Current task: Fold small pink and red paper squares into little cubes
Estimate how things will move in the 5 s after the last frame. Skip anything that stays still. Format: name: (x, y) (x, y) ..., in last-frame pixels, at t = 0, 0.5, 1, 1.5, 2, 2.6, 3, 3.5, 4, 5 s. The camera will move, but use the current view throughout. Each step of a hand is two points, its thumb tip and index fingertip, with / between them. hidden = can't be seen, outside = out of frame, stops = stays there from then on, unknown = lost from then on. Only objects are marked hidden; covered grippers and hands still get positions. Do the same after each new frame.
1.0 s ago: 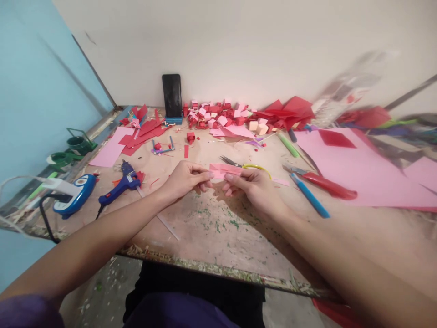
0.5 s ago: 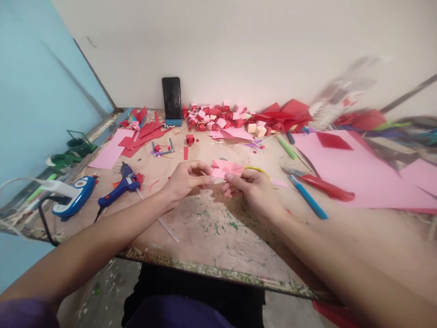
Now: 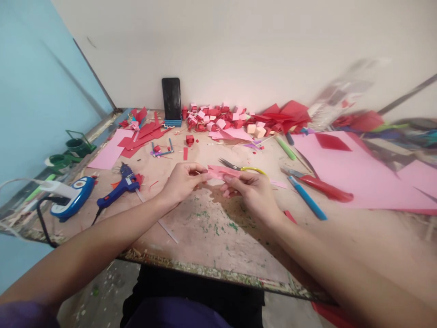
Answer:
left hand: (215, 175)/(211, 175) (218, 176)/(213, 186) (222, 180)/(217, 189) (221, 185)/(216, 194) (222, 182)/(217, 190) (220, 175)/(218, 175) (216, 175)/(215, 181) (219, 181)/(221, 180) (219, 178)/(221, 177) (217, 174)/(220, 169)
right hand: (222, 174)/(223, 182) (222, 175)/(224, 184) (219, 177)/(218, 186) (215, 183)/(215, 193) (219, 183)/(216, 192) (223, 177)/(223, 184) (225, 176)/(226, 184) (223, 178)/(221, 163) (226, 177)/(219, 165) (225, 174)/(221, 180)

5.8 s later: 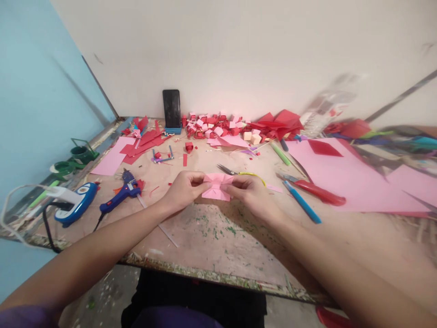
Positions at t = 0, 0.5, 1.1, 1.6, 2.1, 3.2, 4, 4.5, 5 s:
left hand: (214, 184)/(215, 189) (210, 182)/(214, 180) (213, 184)/(213, 180) (215, 184)/(215, 187) (217, 185)/(215, 192) (214, 182)/(212, 185) (210, 177)/(214, 178) (214, 182)/(217, 182) (206, 177)/(213, 178)
right hand: (222, 185)/(222, 193) (222, 183)/(216, 179) (227, 185)/(216, 178) (216, 189)/(217, 198) (216, 190)/(215, 197) (212, 196)/(208, 179) (221, 183)/(213, 183) (222, 184)/(219, 188) (225, 185)/(215, 180)

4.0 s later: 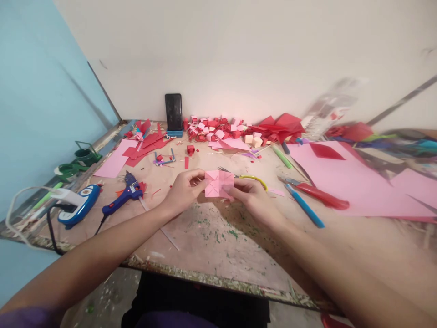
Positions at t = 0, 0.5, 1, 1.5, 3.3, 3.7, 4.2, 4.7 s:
right hand: (223, 186)/(215, 186) (223, 187)/(220, 191) (226, 188)/(216, 183) (224, 186)/(217, 190) (232, 173)/(221, 185) (222, 184)/(217, 188) (224, 183)/(220, 189) (222, 186)/(230, 201)

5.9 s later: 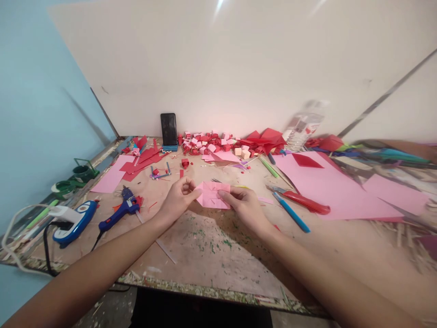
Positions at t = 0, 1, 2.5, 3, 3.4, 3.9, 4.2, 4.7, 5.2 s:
small pink folded paper square: (214, 195) (205, 191) (206, 193) (208, 195) (209, 200) (208, 190) stops
left hand: (202, 190)/(195, 190) (204, 191)/(208, 189) (208, 193)/(210, 192) (210, 195)/(213, 193) (210, 200)/(215, 195) (202, 188)/(203, 186) (204, 190)/(206, 187) (204, 190)/(206, 186) (201, 183)/(199, 184)
right hand: (219, 189)/(217, 199) (216, 193)/(210, 186) (216, 193)/(211, 188) (216, 193)/(216, 195) (218, 196)/(217, 200) (230, 193)/(231, 195) (232, 194)/(228, 188) (222, 187)/(218, 184) (222, 189)/(223, 190)

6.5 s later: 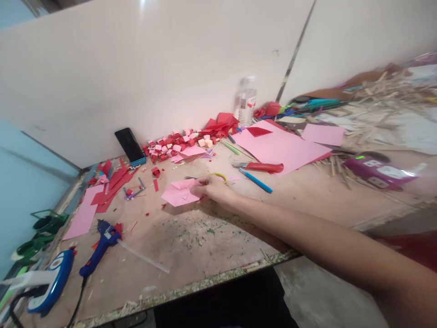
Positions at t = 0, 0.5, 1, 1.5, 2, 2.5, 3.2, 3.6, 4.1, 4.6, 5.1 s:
small pink folded paper square: (182, 192) (186, 196) (181, 197) (181, 210) (181, 210) (182, 207) (179, 206) (179, 206) (178, 208) (181, 205) (180, 201)
right hand: (193, 194)/(194, 194) (192, 192)/(195, 195) (188, 194)/(197, 198) (179, 203)/(183, 206) (183, 203)/(179, 202) (187, 204)/(182, 200) (183, 203)/(180, 197) (194, 200)/(178, 200) (182, 205)/(179, 202) (184, 199)/(191, 207) (186, 205)/(180, 192)

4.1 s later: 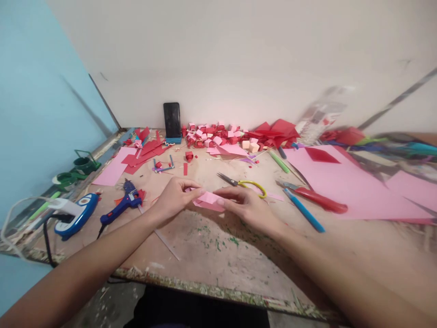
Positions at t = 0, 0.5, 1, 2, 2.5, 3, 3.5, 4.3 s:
small pink folded paper square: (209, 201) (212, 200) (212, 195) (210, 197) (210, 206) (210, 208) (215, 208) (211, 203)
left hand: (205, 191)/(206, 196) (204, 187)/(201, 191) (201, 183)/(198, 186) (204, 187)/(205, 189) (212, 199)/(213, 194) (205, 201)/(213, 200) (207, 196)/(215, 198) (207, 190)/(201, 201)
right hand: (216, 201)/(211, 196) (219, 195)/(221, 207) (217, 203)/(213, 185) (216, 194)/(209, 196) (213, 201)/(214, 204) (215, 203)/(211, 202) (216, 196)/(212, 200) (216, 199)/(216, 202)

